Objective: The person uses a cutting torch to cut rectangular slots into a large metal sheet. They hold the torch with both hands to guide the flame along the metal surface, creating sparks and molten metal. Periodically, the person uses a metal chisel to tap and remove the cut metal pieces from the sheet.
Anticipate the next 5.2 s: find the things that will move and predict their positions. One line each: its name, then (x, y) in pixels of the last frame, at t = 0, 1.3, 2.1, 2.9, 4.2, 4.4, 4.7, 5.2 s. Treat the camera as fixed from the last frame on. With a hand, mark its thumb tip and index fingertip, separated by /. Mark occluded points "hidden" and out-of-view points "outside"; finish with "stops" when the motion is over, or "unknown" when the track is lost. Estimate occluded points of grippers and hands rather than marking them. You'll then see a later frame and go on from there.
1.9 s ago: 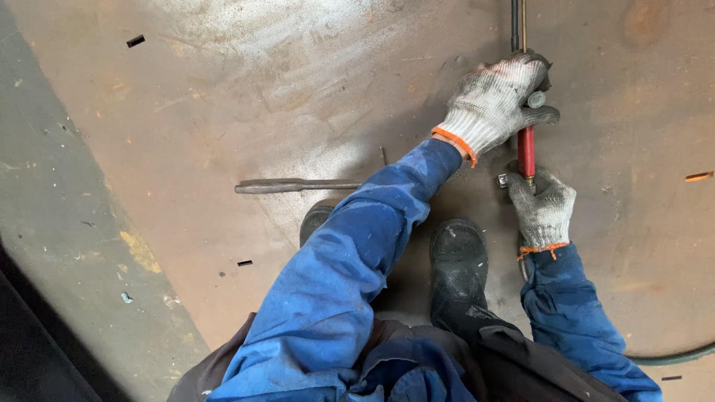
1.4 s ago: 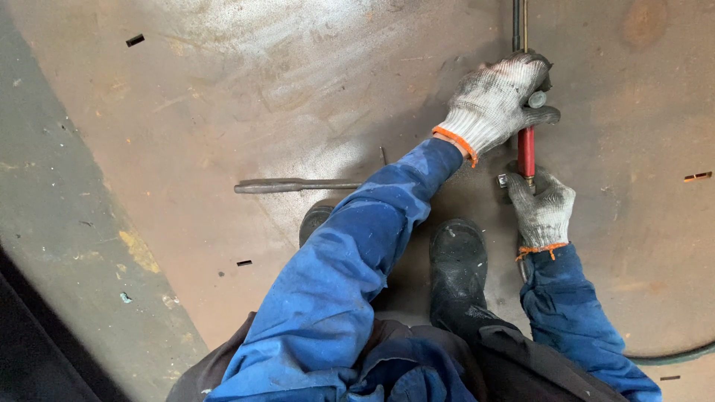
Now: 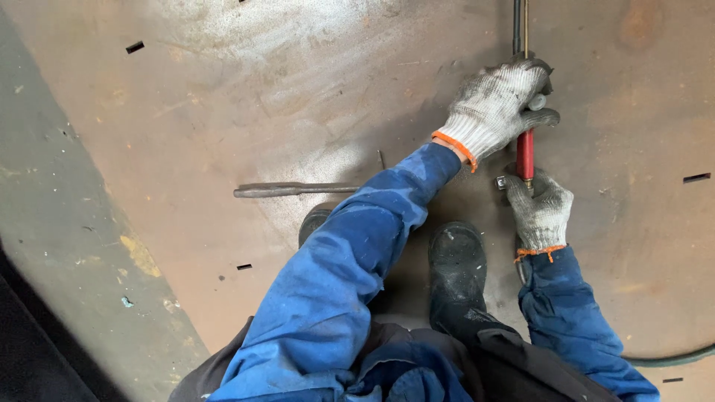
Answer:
cutting torch with red handle: (525, 128) (596, 134) (588, 130) (595, 139) (621, 142) (628, 138) (645, 153) (624, 147)
T-shaped metal chipping hammer (chisel): (327, 189) (387, 49) outside outside outside outside outside (410, 56)
left hand: (556, 119)/(542, 88) (346, 104)/(361, 80) outside outside outside outside/(364, 12) outside/(365, 1) (377, 66)/(353, 56)
right hand: (505, 180)/(512, 174) (549, 208)/(551, 194) (546, 202)/(546, 189) (552, 214)/(552, 199) (567, 217)/(568, 202) (567, 210)/(567, 198) (581, 225)/(577, 209) (566, 219)/(567, 203)

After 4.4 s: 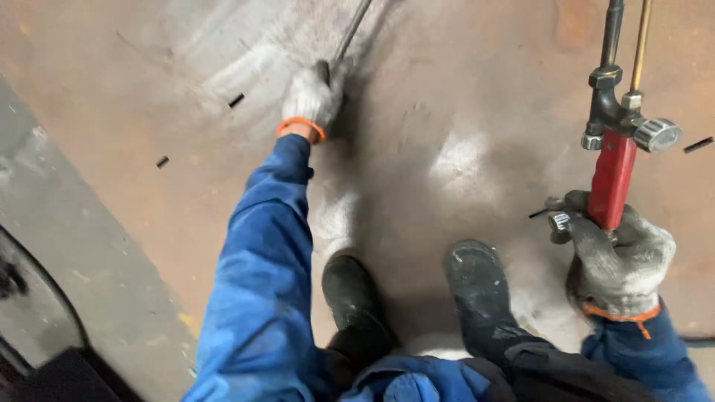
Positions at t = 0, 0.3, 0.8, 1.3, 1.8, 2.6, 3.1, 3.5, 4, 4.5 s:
cutting torch with red handle: (619, 130) (641, 145) (623, 136) (625, 98) (605, 52) (548, 313) (615, 399) (536, 330) (346, 267) (366, 252)
T-shaped metal chipping hammer (chisel): (354, 27) (346, 26) (378, 112) (398, 144) (405, 146) (395, 152) (425, 105) (472, 129) stops
left hand: (347, 67)/(328, 85) (338, 72)/(323, 79) (346, 133)/(326, 129) (361, 143)/(352, 123) (362, 134)/(357, 116) (351, 160)/(346, 139) (379, 135)/(371, 124) (416, 310)/(403, 261) (363, 307)/(320, 256) (365, 262)/(347, 232)
right hand: (573, 221)/(571, 207) (589, 237)/(581, 220) (578, 228)/(578, 209) (582, 192)/(582, 176) (561, 152)/(560, 136) (497, 352)/(500, 335) outside outside/(525, 379) (378, 327)/(379, 304) (386, 301)/(394, 289)

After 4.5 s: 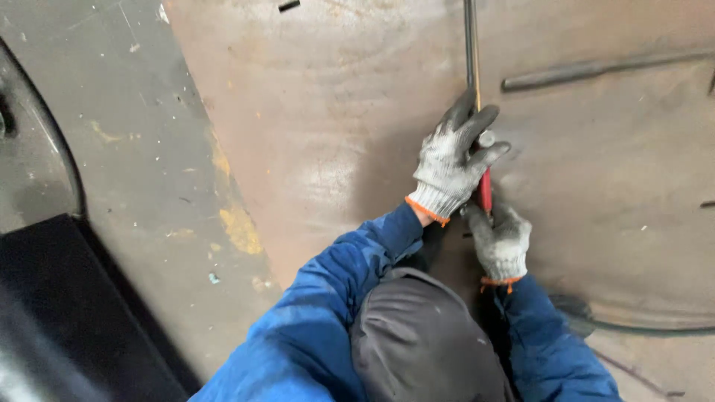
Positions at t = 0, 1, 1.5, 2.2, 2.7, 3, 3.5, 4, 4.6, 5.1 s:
left hand: (501, 154)/(491, 114) (495, 142)/(490, 108) (494, 141)/(491, 108) (495, 142)/(490, 109) (492, 142)/(490, 111) (493, 141)/(490, 109) (494, 141)/(489, 108) (495, 142)/(487, 103) (493, 139)/(491, 113) (490, 135)/(489, 115)

